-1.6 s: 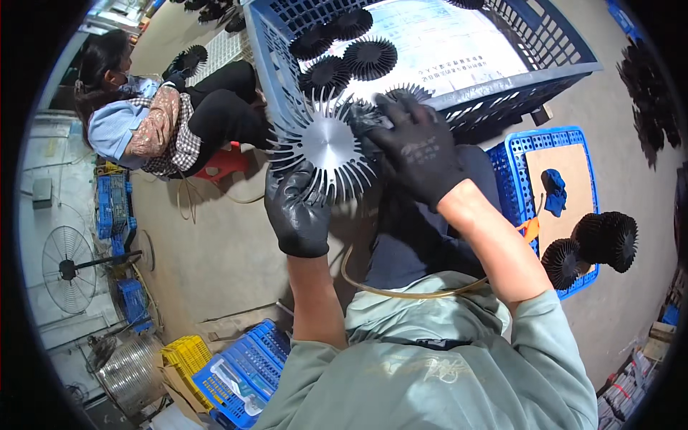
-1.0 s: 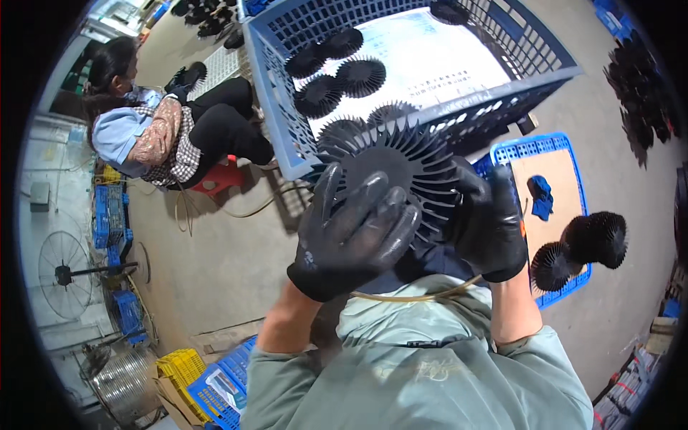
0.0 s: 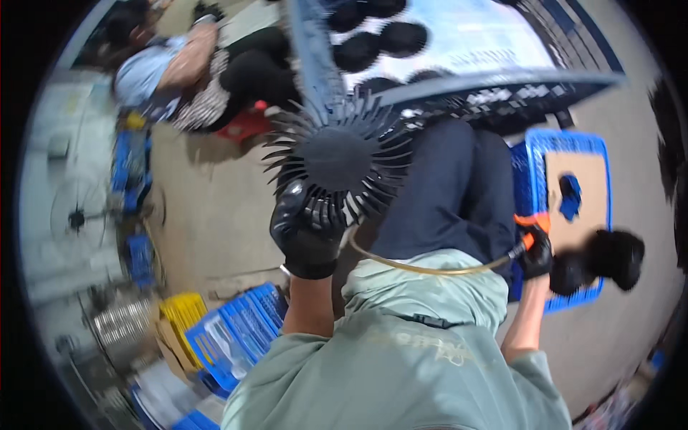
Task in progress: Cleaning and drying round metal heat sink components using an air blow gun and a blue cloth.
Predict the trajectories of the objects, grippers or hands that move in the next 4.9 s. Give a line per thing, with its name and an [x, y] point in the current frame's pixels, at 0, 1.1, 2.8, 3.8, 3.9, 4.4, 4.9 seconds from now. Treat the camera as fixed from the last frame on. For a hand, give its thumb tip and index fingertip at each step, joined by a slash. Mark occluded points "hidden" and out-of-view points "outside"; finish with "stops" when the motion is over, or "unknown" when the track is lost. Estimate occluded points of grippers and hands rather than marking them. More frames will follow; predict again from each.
round finned metal heat sink: [338, 159] [232, 231] [250, 211] [246, 222] [231, 221] [402, 93] [456, 95]
orange air blow gun: [533, 229] [281, 246] [271, 254] [288, 190] [399, 112] [529, 257] [529, 257]
blue cloth: [570, 197] [570, 197] [570, 197] [570, 197] [570, 197] [570, 197] [578, 181]
left hand: [278, 204]/[296, 175] [226, 256]/[216, 240] [253, 236]/[249, 229] [253, 231]/[247, 214] [245, 216]/[246, 198] [347, 100]/[384, 83] [421, 98]/[429, 90]
right hand: [536, 230]/[535, 217] [295, 262]/[329, 256] [286, 275]/[313, 254] [321, 231]/[308, 206] [394, 201]/[381, 156] [546, 232]/[554, 242] [579, 167]/[581, 159]

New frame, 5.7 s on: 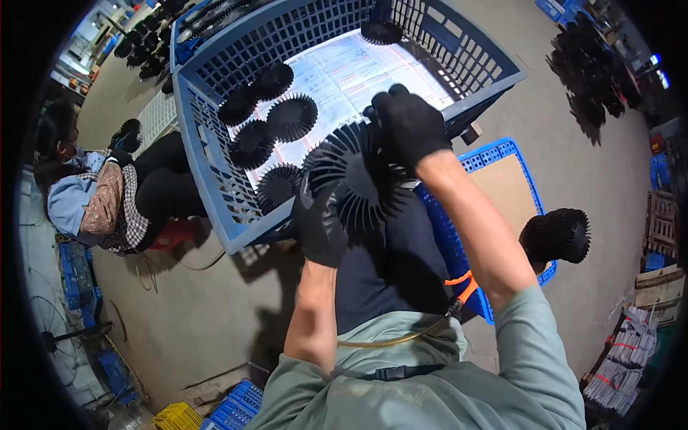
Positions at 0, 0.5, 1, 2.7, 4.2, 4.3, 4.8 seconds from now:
round finned metal heat sink: [360, 175] [357, 171] [358, 174] [381, 202] [320, 145] [327, 139] [349, 152]
blue cloth: hidden hidden hidden [445, 235] hidden hidden [430, 166]
left hand: [332, 186]/[338, 176] [333, 184]/[337, 173] [332, 182]/[340, 177] [340, 229]/[366, 192] [292, 152]/[288, 146] [292, 156]/[289, 149] [315, 151]/[319, 150]
right hand: [378, 122]/[377, 111] [371, 139]/[374, 131] [382, 151]/[387, 149] [434, 201]/[417, 205] [334, 189]/[325, 174] [330, 203]/[323, 190] [429, 171]/[427, 149]

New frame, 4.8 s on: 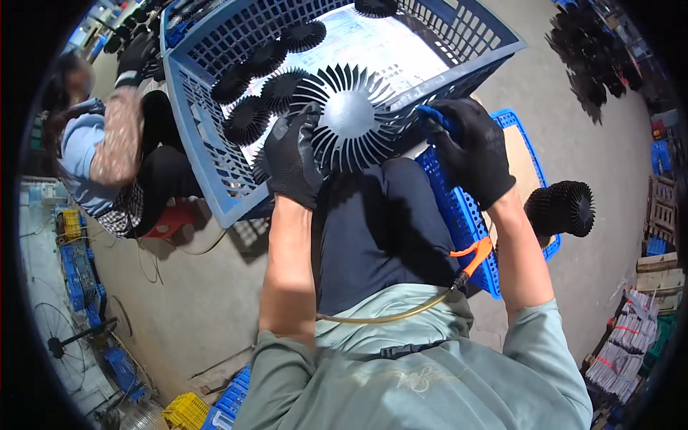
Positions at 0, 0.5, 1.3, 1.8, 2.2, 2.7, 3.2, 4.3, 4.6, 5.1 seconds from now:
blue cloth: [435, 118] [412, 114] [379, 109] hidden hidden hidden hidden hidden hidden hidden
left hand: [313, 114]/[317, 113] [307, 124]/[311, 114] [313, 119]/[317, 108] [313, 117]/[317, 107] [312, 119]/[315, 109] [317, 120]/[314, 108] [331, 132]/[316, 115] [304, 119]/[309, 109] [304, 126]/[311, 116] [306, 125]/[316, 107]
right hand: [434, 130]/[431, 107] [408, 119]/[405, 105] [402, 123]/[389, 109] [408, 120]/[392, 106] [410, 123]/[393, 107] [418, 123]/[399, 106] [408, 126]/[385, 114] [377, 124]/[371, 112] [414, 119]/[406, 106] [394, 119]/[387, 104]

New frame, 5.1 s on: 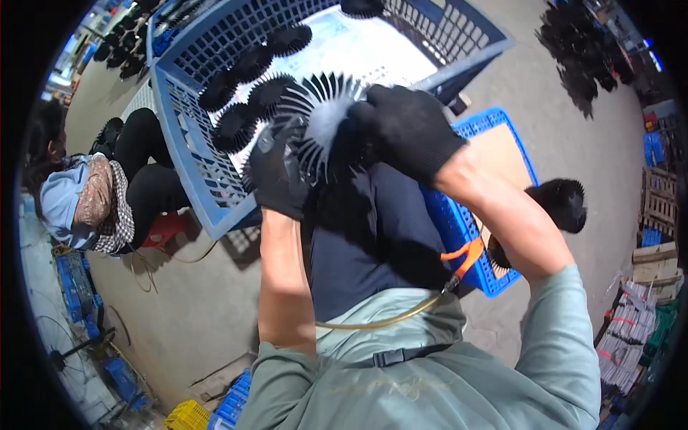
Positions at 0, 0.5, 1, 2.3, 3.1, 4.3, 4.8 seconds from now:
round finned metal heat sink: [331, 125] [338, 144] [334, 163] [349, 187] [320, 136] [321, 121] [328, 121]
blue cloth: hidden [436, 163] hidden [416, 224] [407, 216] [336, 135] [343, 137]
left hand: [292, 138]/[302, 119] [294, 148]/[304, 134] [307, 151]/[312, 138] [320, 186]/[325, 149] [284, 155]/[292, 141] [296, 142]/[299, 130] [296, 135]/[302, 129]
right hand: [379, 129]/[372, 114] [436, 144]/[428, 123] [334, 128]/[326, 116] [417, 202]/[400, 199] [419, 200]/[418, 193] [355, 152]/[338, 138] [363, 156]/[346, 144]

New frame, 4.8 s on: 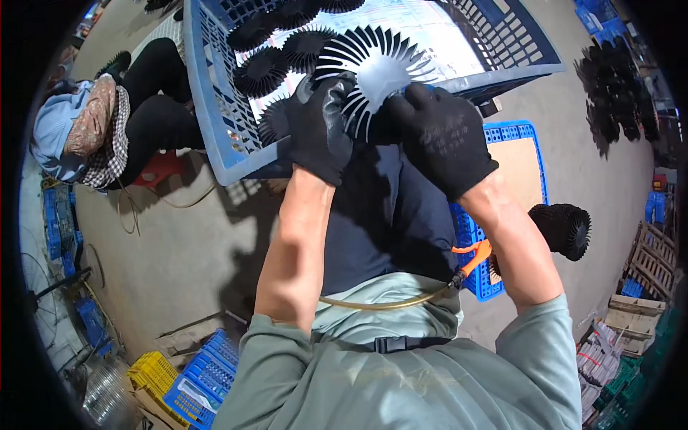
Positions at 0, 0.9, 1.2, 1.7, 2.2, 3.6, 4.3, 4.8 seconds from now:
round finned metal heat sink: [382, 80] [380, 85] [380, 78] [381, 78] [375, 77] [359, 103] [208, 210] [165, 256]
orange air blow gun: [477, 255] [477, 255] [477, 255] [477, 255] [477, 255] [477, 255] [485, 255] [258, 326]
blue cloth: [392, 101] [402, 108] [403, 109] [404, 111] [406, 114] [495, 170] stops
left hand: [344, 85]/[350, 80] [341, 86]/[344, 76] [340, 84]/[344, 74] [345, 84]/[350, 77] [345, 83]/[349, 75] [308, 116]/[316, 102] [175, 253]/[177, 235] [152, 289]/[147, 279]
right hand: [411, 124]/[397, 107] [406, 127]/[400, 114] [399, 119]/[394, 106] [404, 123]/[398, 113] [417, 89]/[414, 65] [508, 175]/[525, 161] [485, 252]/[479, 243] [322, 303]/[315, 258]

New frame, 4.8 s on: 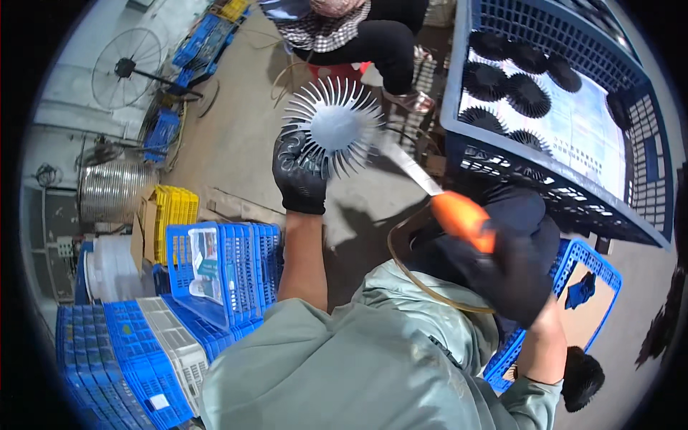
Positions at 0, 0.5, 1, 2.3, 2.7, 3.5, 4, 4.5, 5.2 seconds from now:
round finned metal heat sink: [334, 127] [316, 151] [336, 149] [323, 161] [319, 160] [353, 146] [504, 199] [453, 163] [283, 154]
orange air blow gun: [463, 219] [380, 210] [371, 199] [393, 178] [393, 181] [519, 184] [582, 200] [537, 171] [333, 213]
left hand: [295, 137]/[300, 127] [282, 160]/[284, 152] [311, 161]/[312, 153] [292, 168]/[293, 157] [291, 168]/[294, 157] [329, 161]/[327, 141] [453, 235]/[496, 226] [420, 197]/[431, 174] [272, 180]/[266, 163]
right hand: [473, 254]/[478, 226] [398, 235]/[416, 231] [386, 223]/[405, 218] [400, 204]/[417, 199] [400, 206]/[418, 203] [510, 210]/[506, 215] [556, 210]/[543, 189] [534, 175]/[520, 170] [366, 234]/[376, 222]

